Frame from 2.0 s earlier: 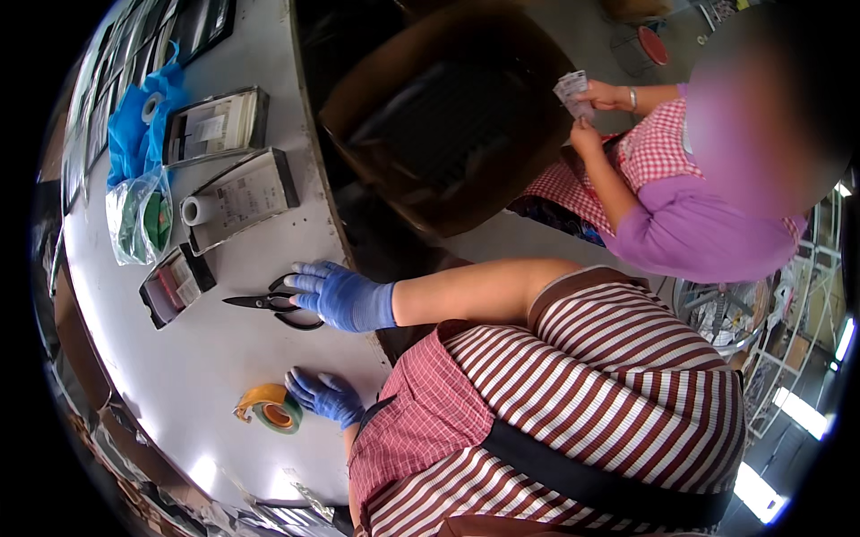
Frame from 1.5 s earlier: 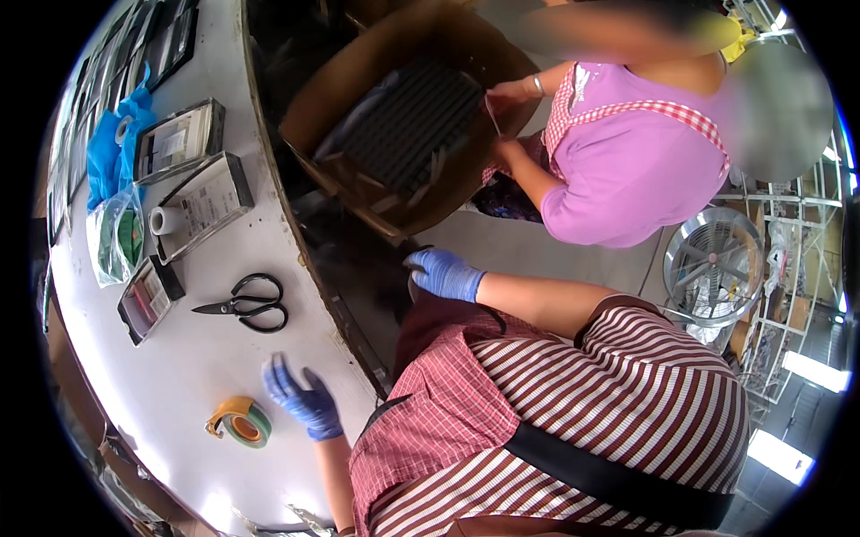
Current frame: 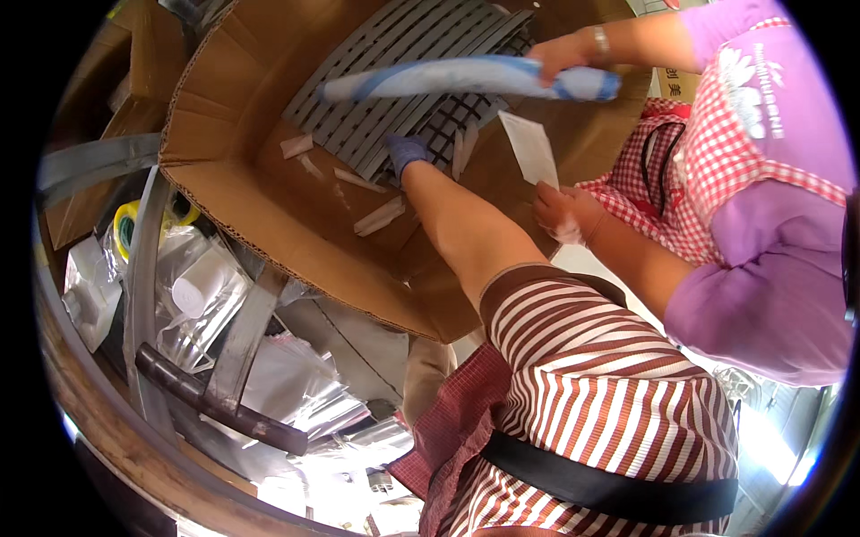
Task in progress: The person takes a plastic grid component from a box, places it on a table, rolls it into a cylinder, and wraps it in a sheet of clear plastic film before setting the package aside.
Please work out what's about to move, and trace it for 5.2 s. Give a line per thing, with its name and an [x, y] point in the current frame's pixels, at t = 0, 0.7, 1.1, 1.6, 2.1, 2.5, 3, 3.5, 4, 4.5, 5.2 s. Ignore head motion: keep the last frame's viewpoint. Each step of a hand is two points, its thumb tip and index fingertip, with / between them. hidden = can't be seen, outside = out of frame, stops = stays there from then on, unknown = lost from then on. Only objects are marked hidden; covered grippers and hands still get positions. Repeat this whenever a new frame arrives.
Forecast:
grey slatted plastic grid mat: [387, 70] [413, 96] [537, 204] [702, 386] [661, 412] [642, 387] [627, 423] [642, 434] [649, 417] [648, 389] [605, 434]
left hand: [380, 529]/[368, 530] [395, 533]/[384, 534] [373, 530]/[363, 529] [373, 521]/[355, 517] [384, 525]/[376, 522] [408, 532]/outside [336, 523]/[299, 525] [331, 508]/[298, 507] [331, 507]/[299, 509] [330, 501]/[286, 505] outside/[299, 535]
right hand: [385, 138]/[399, 149] [404, 184]/[403, 175] [577, 218]/[568, 216] [684, 354]/[669, 354] [720, 373]/[701, 362] [739, 366]/[721, 344] [715, 386]/[694, 357] [704, 388]/[687, 372] [700, 384]/[680, 364] [686, 361]/[661, 353] [722, 424]/[709, 368]

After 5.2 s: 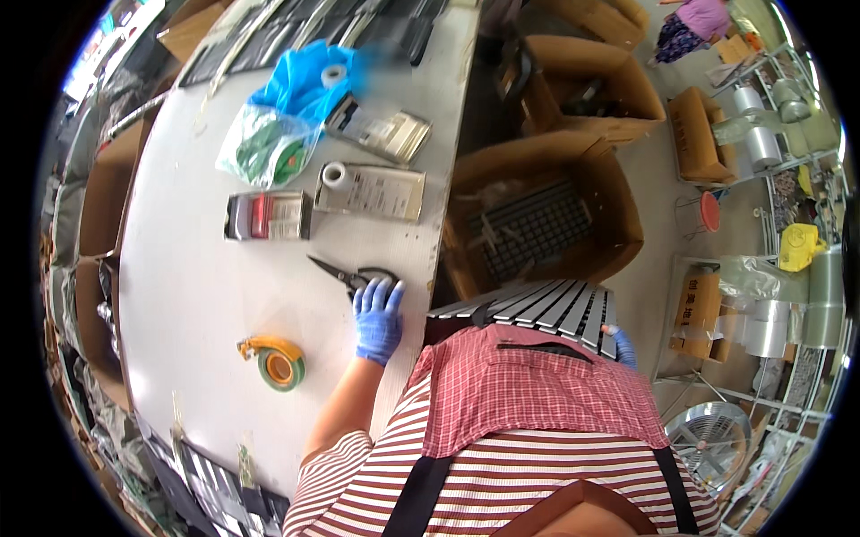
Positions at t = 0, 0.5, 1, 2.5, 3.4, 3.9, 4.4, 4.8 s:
left hand: [396, 310]/[400, 283] [401, 314]/[404, 285] [399, 314]/[403, 288] [386, 237]/[383, 203] [388, 236]/[387, 209] [384, 231]/[384, 208] [387, 231]/[386, 207] [392, 235]/[390, 215]
right hand: [608, 327]/[610, 329] [611, 328]/[605, 330] [608, 323]/[602, 326] [598, 332]/[585, 337] [604, 320]/[591, 334] [607, 323]/[597, 328] [607, 324]/[593, 332] [613, 332]/[599, 338]

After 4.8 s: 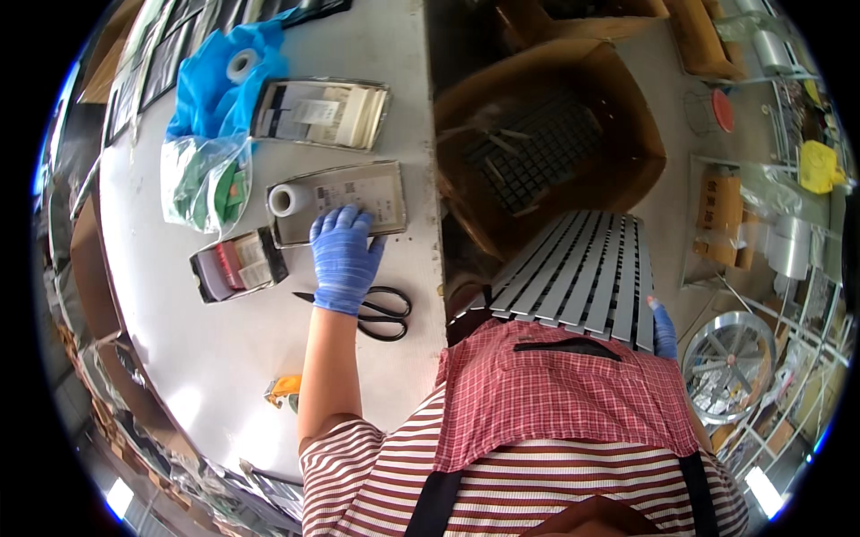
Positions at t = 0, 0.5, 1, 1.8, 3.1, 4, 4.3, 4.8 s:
grey slatted plastic grid mat: [585, 275] [580, 270] [586, 268] [586, 268] [599, 250] [619, 247] [643, 254] [628, 252]
left hand: [378, 237]/[368, 215] [373, 249]/[365, 225] [386, 278]/[386, 264] [387, 277]/[385, 262] [544, 207]/[547, 197] [659, 259]/[651, 231] [679, 276]/[673, 246] [666, 265]/[656, 234]
right hand: [651, 295]/[635, 299] [656, 291]/[642, 295] [659, 290]/[644, 293] [658, 291]/[647, 297] [680, 284]/[667, 285] [649, 330]/[632, 328] [704, 292]/[691, 282] [687, 300]/[688, 292]

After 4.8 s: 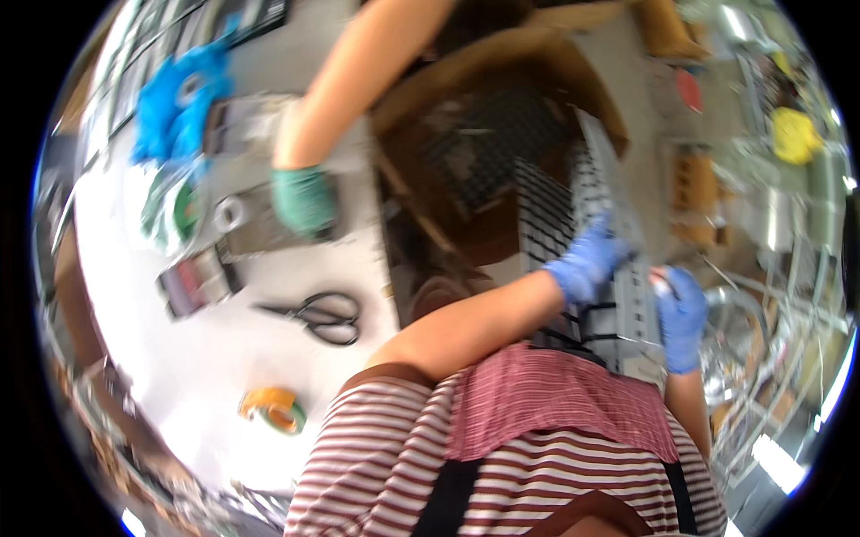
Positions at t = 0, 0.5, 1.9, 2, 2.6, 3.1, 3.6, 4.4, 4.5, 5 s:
grey slatted plastic grid mat: [589, 235] [553, 206] [566, 174] [570, 172] [634, 199] [674, 233] [680, 217] [672, 265] [667, 298] [642, 477]
left hand: [632, 245]/[619, 214] [611, 238]/[589, 207] [612, 275]/[612, 261] [619, 279]/[628, 251] [494, 273]/[491, 255] [478, 296]/[471, 281] [513, 348]/[501, 329] [501, 408]/[469, 389] [504, 408]/[462, 402] [489, 491]/[483, 480]
right hand: [658, 280]/[659, 271] [730, 258]/[726, 257] [615, 189]/[624, 182] [615, 189]/[621, 185] [724, 220]/[718, 212] [771, 245]/[765, 239] [744, 181]/[736, 175] [809, 291]/[808, 277] [807, 318]/[807, 302] unknown

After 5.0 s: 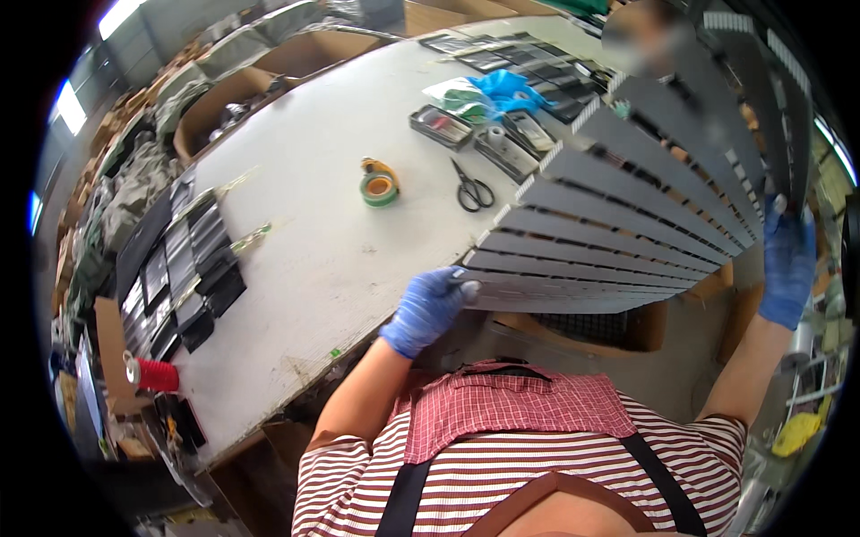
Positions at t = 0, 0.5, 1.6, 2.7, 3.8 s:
grey slatted plastic grid mat: [638, 215] [257, 39] [321, 145] [321, 186] [347, 215]
orange tape dispenser with green tape: [379, 184] [379, 184] [383, 188] [483, 177] [477, 168]
left hand: [475, 286]/[476, 282] [187, 129]/[174, 116] [276, 181]/[277, 177] [320, 261]/[321, 257] [349, 308]/[341, 287]
right hand: [794, 213]/[788, 202] outside [389, 190]/[397, 181] [491, 178]/[497, 169] [410, 283]/[391, 266]

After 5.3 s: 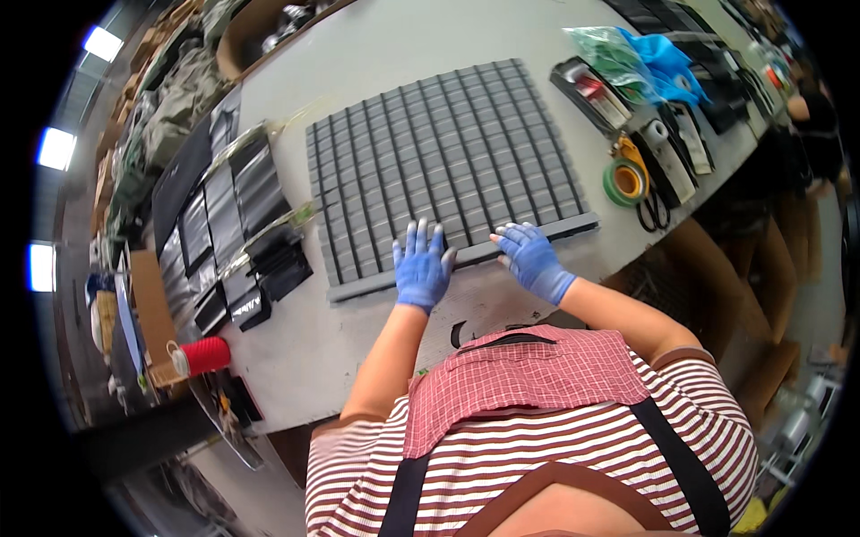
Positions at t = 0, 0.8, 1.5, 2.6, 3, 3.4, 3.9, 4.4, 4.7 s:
grey slatted plastic grid mat: [443, 175] [412, 154] [442, 217] [458, 234] [475, 260] [470, 264] [467, 274] [473, 259] [482, 255]
left hand: [449, 252]/[435, 227] [437, 184]/[420, 163] [457, 289]/[446, 257] [441, 279]/[423, 242] [462, 309]/[434, 263] [469, 304]/[436, 258] [457, 316]/[425, 272] [452, 309]/[423, 266] [452, 309]/[424, 270]
right hand: [494, 269]/[489, 246] [467, 213]/[465, 174] [506, 272]/[488, 237] [489, 256]/[468, 220] [497, 265]/[496, 227] [496, 257]/[500, 219] [520, 270]/[509, 225] [510, 257]/[501, 217] [609, 149]/[611, 137]

